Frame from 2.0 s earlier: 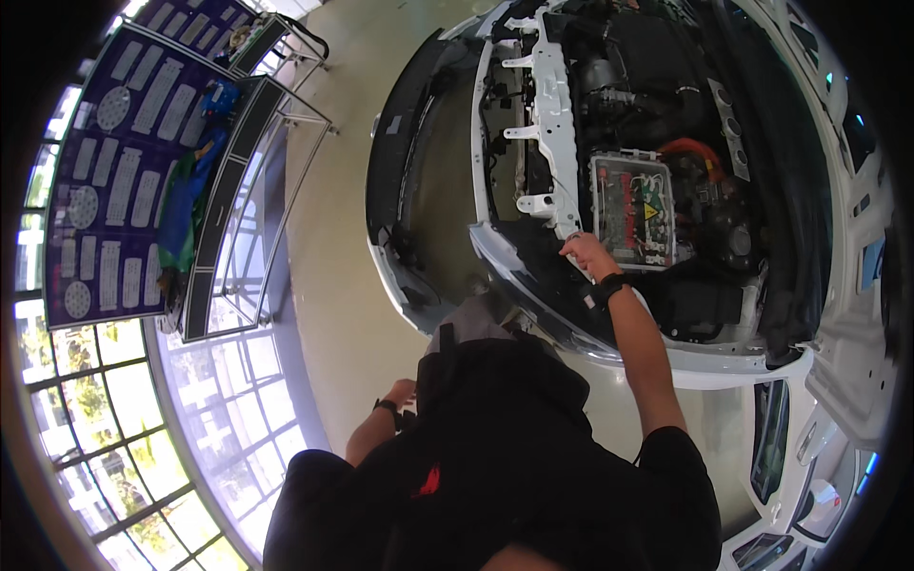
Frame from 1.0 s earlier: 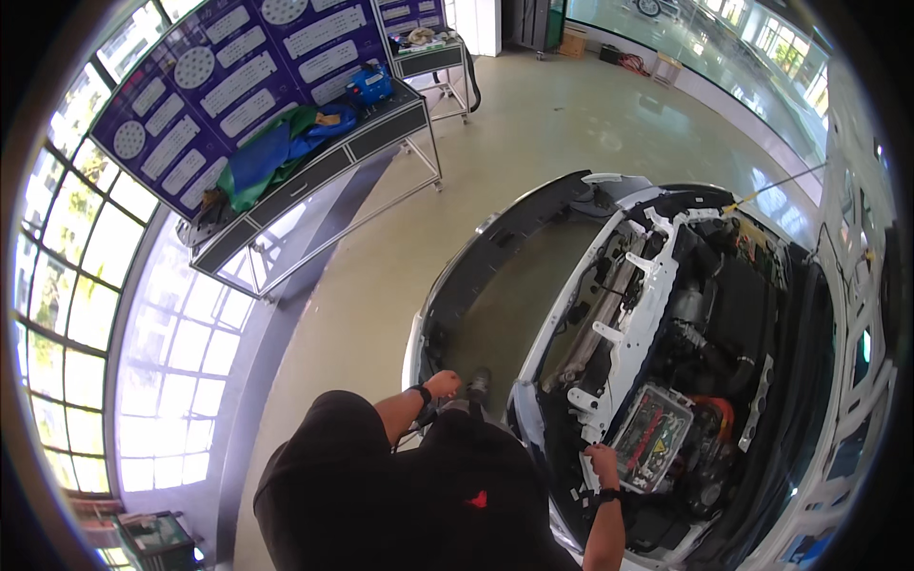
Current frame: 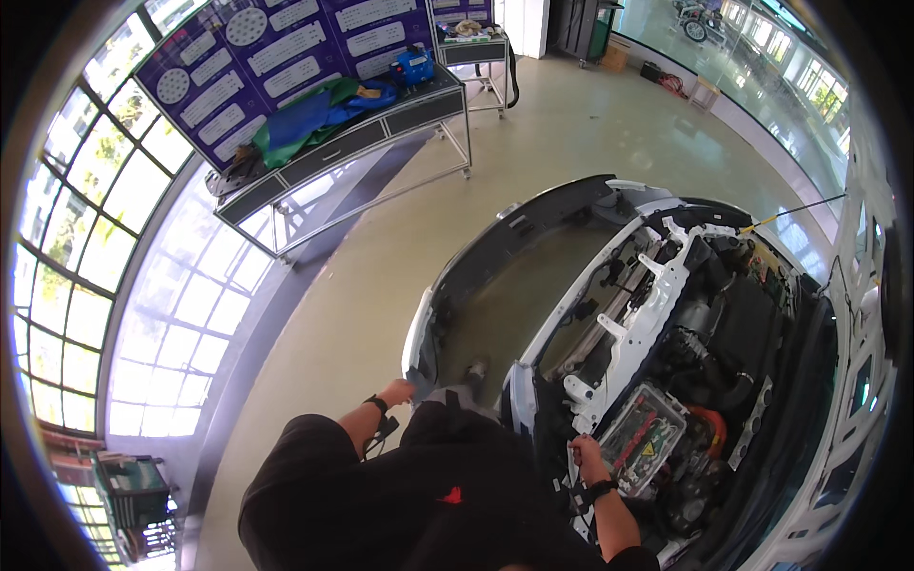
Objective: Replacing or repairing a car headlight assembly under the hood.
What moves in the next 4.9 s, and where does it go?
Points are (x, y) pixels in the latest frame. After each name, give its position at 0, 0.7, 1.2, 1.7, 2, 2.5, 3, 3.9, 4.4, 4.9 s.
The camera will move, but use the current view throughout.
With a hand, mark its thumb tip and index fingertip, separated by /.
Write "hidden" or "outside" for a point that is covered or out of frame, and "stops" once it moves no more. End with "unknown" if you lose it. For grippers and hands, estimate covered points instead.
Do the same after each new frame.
metal ratchet wrench: (577, 457) (555, 433) (558, 456) (567, 473) (556, 490) (554, 506) (573, 499) (557, 497) (546, 502) (552, 498)
left hand: (415, 387)/(415, 393) (428, 360)/(428, 364) (385, 404)/(386, 406) (419, 405)/(417, 408) (447, 394)/(445, 398) (437, 392)/(433, 394) (437, 405)/(434, 407) (432, 411)/(429, 413) (427, 398)/(422, 394) (440, 384)/(442, 383)
right hand: (573, 442)/(582, 440) (555, 423)/(560, 425) (568, 437)/(571, 438) (562, 472)/(574, 467) (550, 490)/(563, 486) (547, 503)/(560, 502) (566, 498)/(588, 490) (550, 498)/(561, 496) (538, 503)/(549, 500) (545, 499)/(557, 495)

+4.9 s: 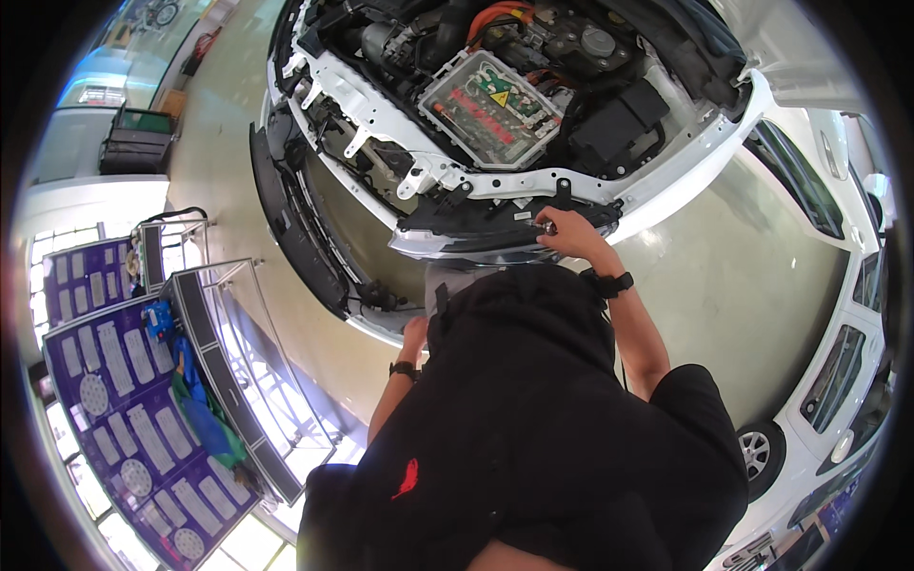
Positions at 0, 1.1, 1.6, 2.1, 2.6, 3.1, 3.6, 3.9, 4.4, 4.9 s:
metal ratchet wrench: (546, 227) (528, 197) (500, 182) (492, 182) (506, 184) (505, 185) (506, 193) (510, 191) (497, 201) (494, 200)
left hand: (428, 317)/(430, 314) (449, 335)/(453, 333) (444, 360)/(452, 360) (413, 339)/(420, 338) (388, 325)/(394, 323) (395, 327)/(401, 326) (405, 335)/(411, 335) (422, 356)/(429, 354) (419, 351)/(423, 349) (412, 325)/(419, 326)
right hand: (544, 237)/(543, 220) (530, 203)/(529, 189) (499, 189)/(498, 175) (489, 190)/(490, 182) (497, 183)/(498, 182) (497, 185)/(500, 181) (494, 191)/(493, 189) (492, 195)/(493, 187) (481, 195)/(485, 184) (483, 196)/(486, 190)

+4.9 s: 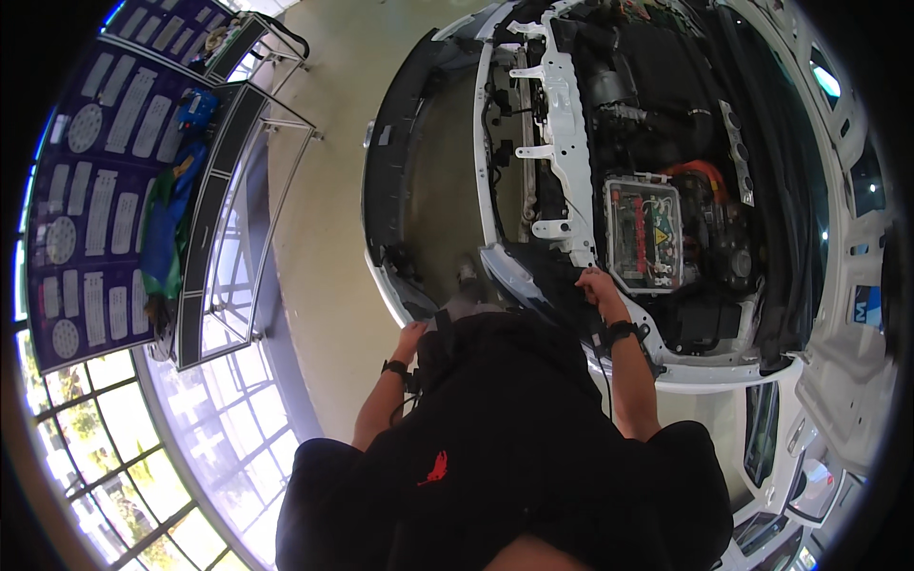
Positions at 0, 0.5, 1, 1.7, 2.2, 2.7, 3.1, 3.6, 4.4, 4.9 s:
metal ratchet wrench: (586, 290) (578, 283) (595, 294) (594, 292) (593, 288) (571, 291) (561, 307) (573, 369) (586, 431) (559, 436)
left hand: (426, 320)/(428, 323) (427, 324)/(427, 326) (427, 321)/(429, 325) (427, 332)/(430, 334) (432, 345)/(437, 346) (431, 339)/(434, 341) (433, 322)/(435, 330) (423, 303)/(425, 309) (430, 450)/(434, 450) (401, 424)/(406, 424)
right hand: (581, 280)/(586, 277) (572, 274)/(576, 274) (584, 282)/(583, 281) (588, 284)/(587, 273) (586, 279)/(588, 270) (566, 290)/(570, 282) (553, 307)/(556, 296) (567, 373)/(567, 365) (579, 433)/(580, 425) (550, 427)/(554, 417)

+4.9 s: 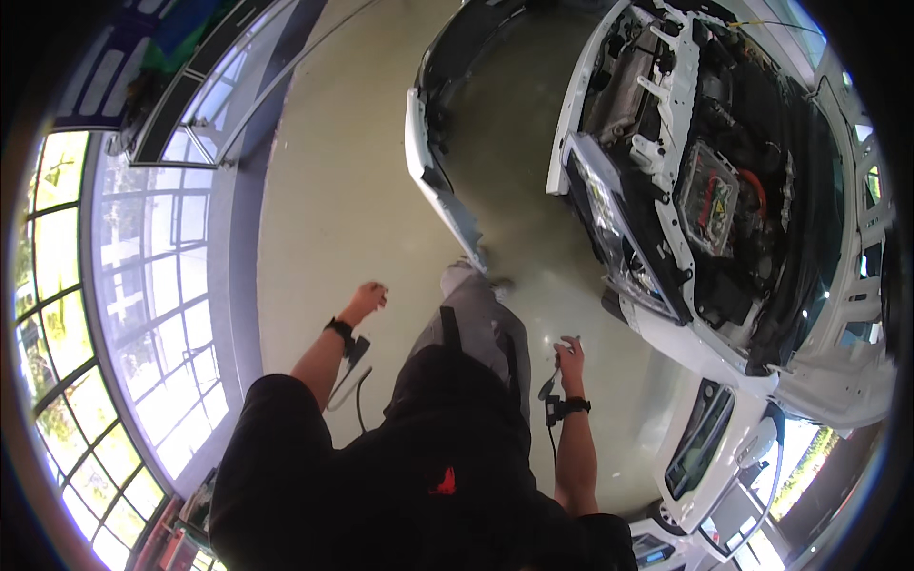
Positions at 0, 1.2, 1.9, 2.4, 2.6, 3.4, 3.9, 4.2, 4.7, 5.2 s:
metal ratchet wrench: (561, 357) hidden (352, 218) (368, 163) (375, 140) (411, 52) hidden hidden hidden hidden
left hand: (386, 285)/(390, 289) (241, 227)/(247, 229) (227, 242)/(228, 241) (266, 74)/(268, 79) (297, 38)/(303, 40) outside outside outside outside outside
right hand: (557, 343)/(561, 336) (357, 384)/(362, 384) (346, 206)/(352, 210) (391, 113)/(395, 119) (359, 164)/(355, 167) (446, 31)/(451, 40) (424, 13)/(431, 20) (418, 13)/(427, 19) stops

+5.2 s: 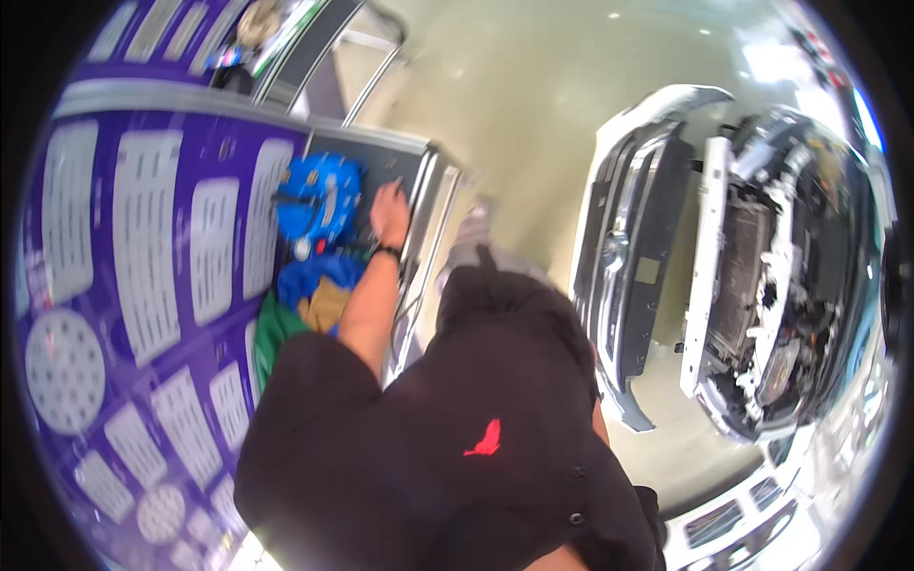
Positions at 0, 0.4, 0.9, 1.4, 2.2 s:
metal ratchet wrench: hidden (563, 320) (553, 329) (544, 336) hidden
small bolt: (389, 198) (384, 205) (377, 201) (399, 200) (540, 238)
left hand: (400, 189)/(401, 183) (392, 205)/(390, 203) (386, 204)/(382, 202) (406, 201)/(403, 196) (539, 226)/(550, 241)
right hand: (577, 338)/(587, 331) (558, 319)/(566, 315) (538, 340)/(539, 342) (543, 337)/(547, 335) (546, 354)/(549, 353)

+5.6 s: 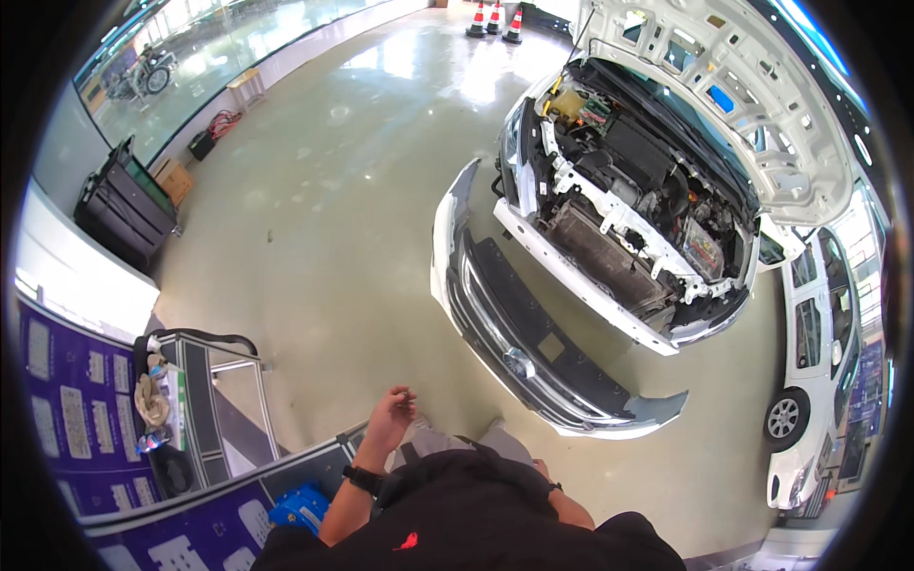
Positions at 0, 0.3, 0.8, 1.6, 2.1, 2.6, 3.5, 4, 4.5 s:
small bolt: (398, 393) (380, 373) (344, 300) (296, 198) (334, 143) (383, 119) (464, 106) (460, 132) (445, 117)
left hand: (404, 393)/(409, 387) (378, 375)/(381, 369) (339, 296)/(344, 296) (294, 194)/(298, 195) (339, 141)/(344, 144) (381, 116)/(385, 121) (466, 106)/(460, 107) (457, 136)/(455, 137) (452, 119)/(449, 121)
right hand: (524, 459)/(531, 456) (510, 445)/(516, 443) (477, 386)/(479, 383) (439, 309)/(448, 316) (425, 307)/(425, 310) (440, 234)/(447, 239) (373, 229)/(370, 240) (364, 221)/(361, 231) (364, 232)/(365, 240)

